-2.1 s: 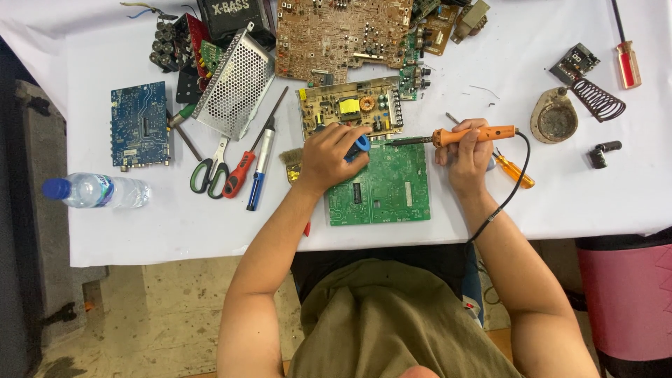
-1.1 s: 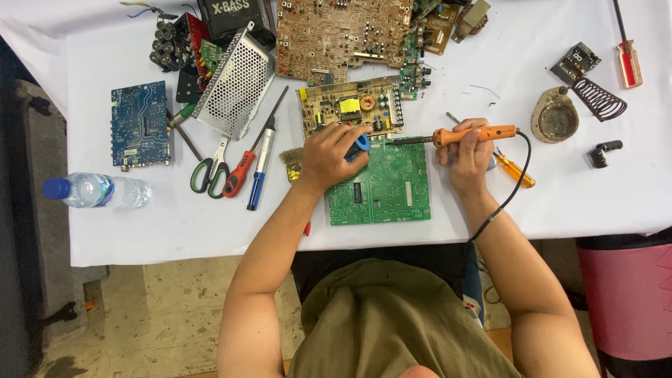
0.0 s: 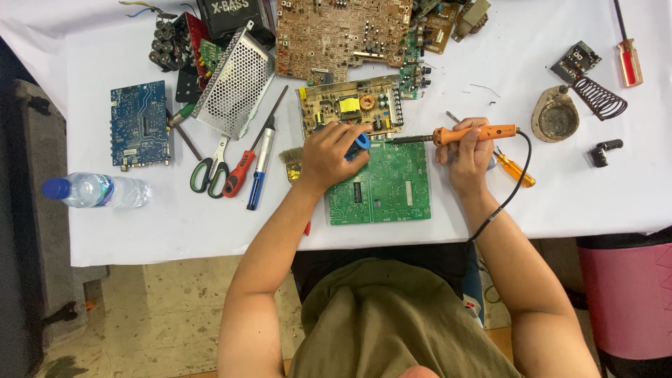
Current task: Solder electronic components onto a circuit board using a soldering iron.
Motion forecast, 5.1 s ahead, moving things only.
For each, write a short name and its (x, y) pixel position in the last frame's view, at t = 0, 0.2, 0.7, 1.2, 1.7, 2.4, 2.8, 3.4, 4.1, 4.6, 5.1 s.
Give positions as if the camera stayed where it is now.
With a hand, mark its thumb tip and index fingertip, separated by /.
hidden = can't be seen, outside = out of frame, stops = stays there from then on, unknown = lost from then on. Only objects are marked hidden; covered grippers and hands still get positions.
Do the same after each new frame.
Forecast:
orange soldering iron: (453, 135) (452, 136) (453, 135) (452, 135) (453, 135) (459, 132) (529, 75) (417, 100) (429, 113) stops
blue solder wire spool: (358, 145) (358, 145) (358, 145) (358, 144) (359, 144) (344, 136) (334, 135) (333, 140) (340, 141) (342, 150) (346, 152)
left hand: (364, 144)/(370, 127) (365, 145)/(371, 128) (365, 146)/(371, 128) (365, 144)/(371, 126) (365, 145)/(370, 126) (356, 135)/(354, 119) (344, 136)/(342, 120) (347, 136)/(346, 124) (352, 149)/(356, 134) (352, 154)/(356, 141) (355, 153)/(359, 141)
right hand: (479, 132)/(457, 129) (479, 133)/(456, 130) (480, 133)/(457, 129) (479, 132)/(456, 129) (478, 133)/(456, 129) (486, 131)/(462, 126) (580, 87)/(546, 62) (440, 98)/(419, 93) (462, 89)/(429, 105) stops

